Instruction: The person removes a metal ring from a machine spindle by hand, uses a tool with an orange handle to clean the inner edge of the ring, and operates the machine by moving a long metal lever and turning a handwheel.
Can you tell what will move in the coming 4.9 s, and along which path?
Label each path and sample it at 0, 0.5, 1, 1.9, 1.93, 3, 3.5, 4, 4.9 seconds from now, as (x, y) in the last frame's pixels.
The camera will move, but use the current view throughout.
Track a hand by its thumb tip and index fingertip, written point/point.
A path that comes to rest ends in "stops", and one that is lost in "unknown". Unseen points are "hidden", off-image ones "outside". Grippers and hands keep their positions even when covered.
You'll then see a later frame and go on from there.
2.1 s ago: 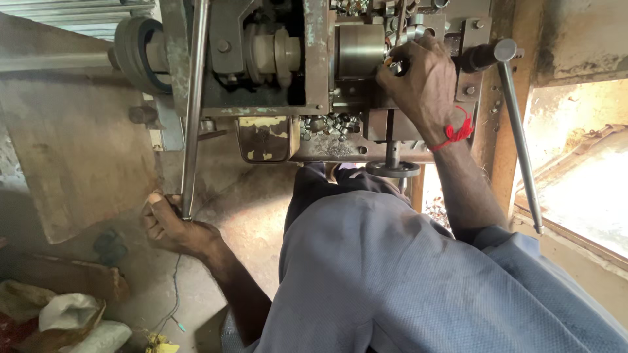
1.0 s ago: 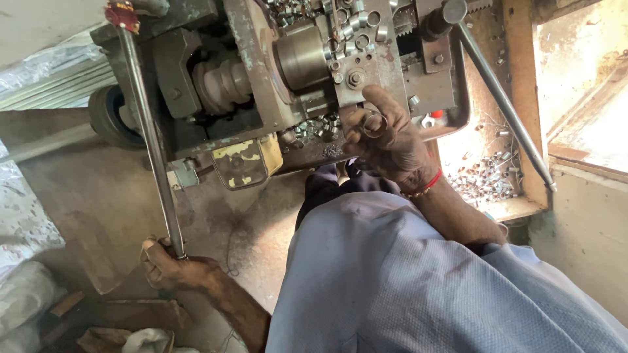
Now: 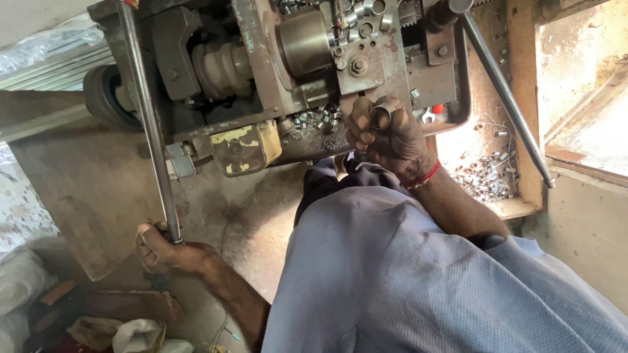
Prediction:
metal ring: (381, 118) (377, 111) (362, 115) (373, 136) (374, 137) (312, 184) (320, 171) (345, 141) (334, 143)
orange tool handle: (438, 108) (438, 108) (438, 108) (438, 108) (438, 108) hidden (446, 114) (452, 129) (375, 140)
long metal lever: (151, 126) (154, 128) (159, 132) (185, 154) stops
left hand: (144, 227)/(161, 225) (148, 228)/(164, 225) (148, 230)/(163, 227) (275, 188)/(264, 187) (295, 184)/(278, 172) (316, 194)/(308, 176) (316, 176)/(316, 162) (340, 153)/(336, 129) (336, 155)/(331, 129)
right hand: (405, 116)/(385, 126) (396, 111)/(379, 121) (380, 118)/(373, 119) (385, 136)/(371, 133) (386, 138)/(371, 132) (425, 102)/(435, 105) (449, 95)/(446, 101) (447, 151)/(474, 134) (403, 152)/(404, 130)

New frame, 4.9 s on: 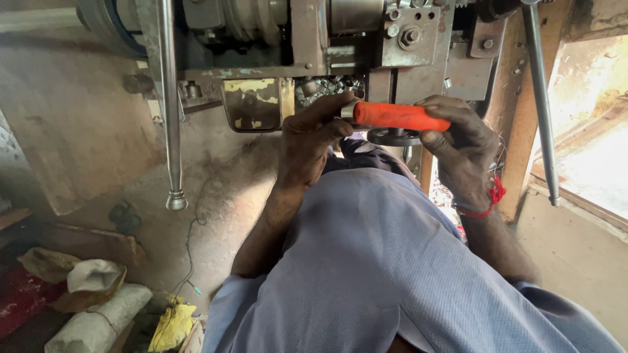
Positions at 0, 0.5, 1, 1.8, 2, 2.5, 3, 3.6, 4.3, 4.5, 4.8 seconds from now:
metal ring: (348, 113) (354, 111) (360, 115) (368, 151) (364, 154) (364, 159) (353, 144) hidden hidden hidden hidden
orange tool handle: (400, 117) (406, 112) (408, 115) (392, 153) (387, 155) (387, 158) (378, 142) (377, 154) (384, 156) (382, 157) (378, 160)
left hand: (349, 127)/(348, 97) (346, 120)/(349, 96) (356, 127)/(358, 103) (373, 165)/(371, 136) (371, 167)/(370, 146) (369, 168)/(367, 153) (361, 157)/(358, 132) (362, 157)/(357, 149) (360, 155)/(359, 150) (359, 160)/(359, 151) (354, 161)/(355, 158)
right hand: (422, 137)/(430, 113) (417, 128)/(430, 113) (421, 134)/(431, 116) (383, 169)/(385, 138) (375, 171)/(381, 140) (373, 174)/(386, 150) (380, 152)/(378, 129) (376, 172)/(373, 150) (380, 172)/(381, 152) (378, 172)/(379, 137) (375, 176)/(373, 145)

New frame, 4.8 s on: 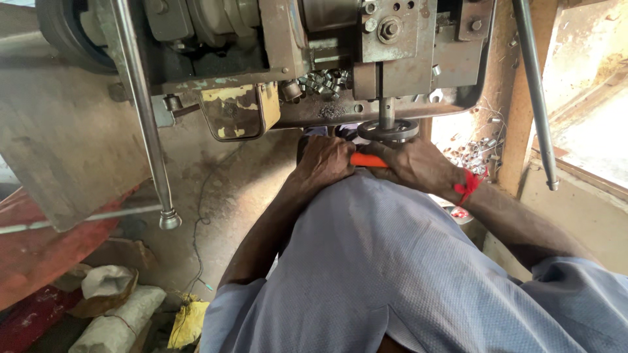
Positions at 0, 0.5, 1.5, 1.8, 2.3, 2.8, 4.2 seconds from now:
metal ring: hidden hidden hidden hidden (357, 128) (353, 146) (380, 98)
orange tool handle: (370, 161) (373, 158) (371, 154) (370, 154) (383, 158) (381, 169) (390, 127)
left hand: (348, 158)/(350, 154) (350, 154)/(348, 150) (345, 146)/(348, 139) (346, 140)/(349, 131) (330, 112)/(364, 81) (345, 93)/(376, 100) (367, 117)/(351, 48)
right hand: (369, 175)/(365, 143) (370, 170)/(373, 144) (365, 169)/(366, 130) (362, 168)/(368, 135) (387, 140)/(366, 158) (385, 144)/(358, 170) (368, 139)/(398, 112)

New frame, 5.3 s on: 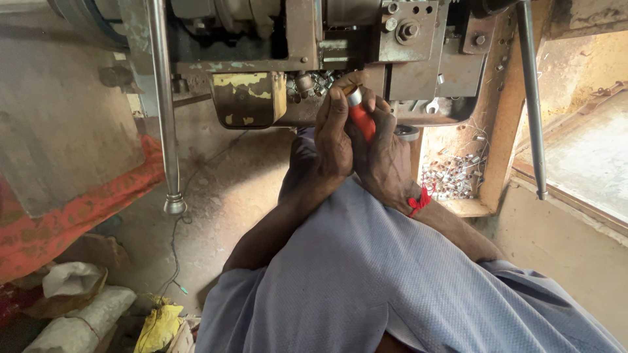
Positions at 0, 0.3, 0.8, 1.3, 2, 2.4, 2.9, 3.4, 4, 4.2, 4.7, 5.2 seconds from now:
metal ring: (353, 96) (352, 98) (355, 101) (357, 109) (361, 115) (366, 113) (334, 87) hidden hidden hidden hidden hidden
orange tool handle: (364, 121) (362, 122) (366, 125) (380, 146) (382, 149) (385, 149) (389, 165) (438, 141) (447, 112) stops
long metal lever: (164, 88) (164, 88) (164, 88) (164, 88) (164, 88) (164, 88) (164, 88) (164, 88) (164, 88) (164, 88) (164, 88) (156, 36)
metal ring: (441, 78) (441, 78) (441, 78) (441, 78) (441, 78) (441, 78) (441, 78) (441, 78) (441, 78) (448, 73) (466, 57) (457, 6)
left hand: (332, 92)/(364, 80) (331, 94)/(363, 81) (332, 91)/(367, 84) (344, 118)/(377, 93) (345, 112)/(371, 106) (347, 106)/(371, 103) (344, 108)/(365, 103) (353, 137)/(353, 126) (299, 136)/(292, 128) (246, 150)/(242, 145) (170, 167)/(139, 154) (202, 148)/(182, 159)
right hand: (350, 133)/(379, 104) (352, 132)/(374, 108) (357, 132)/(376, 107) (385, 125)/(362, 138) (384, 121)/(374, 152) (388, 118)/(365, 138) (393, 141)/(380, 169) (438, 132)/(430, 128) (447, 109)/(453, 99) (436, 94)/(438, 75) (451, 68)/(462, 62) (434, 23)/(464, 8)

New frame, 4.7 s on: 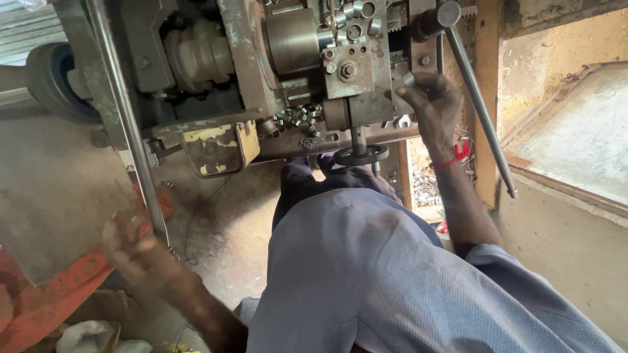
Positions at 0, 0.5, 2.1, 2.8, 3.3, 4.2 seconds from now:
long metal lever: (129, 129) (120, 117) (173, 127) (181, 138) (150, 131) (137, 114)
metal ring: (408, 79) (385, 40) hidden hidden hidden hidden
left hand: (145, 233)/(118, 225) (179, 205)/(163, 218) (199, 200)/(186, 209) (199, 201)/(179, 202) (215, 211)/(188, 201) (203, 206)/(187, 205)
right hand: (402, 87)/(412, 80) (375, 52)/(399, 35) outside unknown

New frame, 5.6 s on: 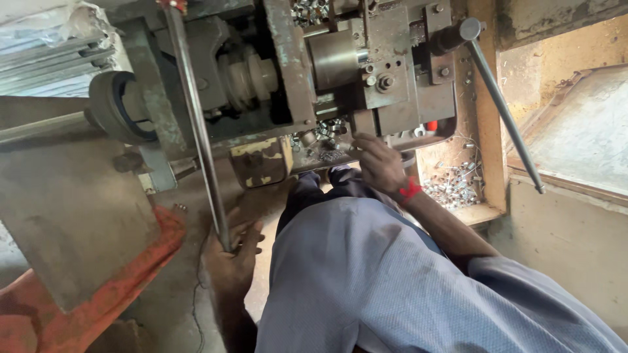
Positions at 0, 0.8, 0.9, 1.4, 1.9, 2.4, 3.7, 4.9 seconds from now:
long metal lever: (198, 129) (205, 129) (205, 127) (205, 124) (191, 118) (158, 134) (139, 139) (134, 153)
black handwheel: (392, 160) (392, 160) (392, 160) (392, 160) (388, 158) (392, 159) (391, 157) (384, 143)
left hand: (259, 226)/(240, 210) (239, 234)/(233, 206) (239, 232)/(235, 207) (245, 238)/(247, 206) (231, 239)/(229, 237) (83, 280)/(96, 265) (31, 265)/(69, 255) (58, 268)/(75, 269)
right hand: (360, 156)/(354, 148) (333, 100)/(327, 81) (333, 99)/(326, 80) (349, 211)/(356, 188) (396, 174)/(413, 159) (374, 163)/(372, 164) (371, 188)/(369, 184) (407, 163)/(391, 180)

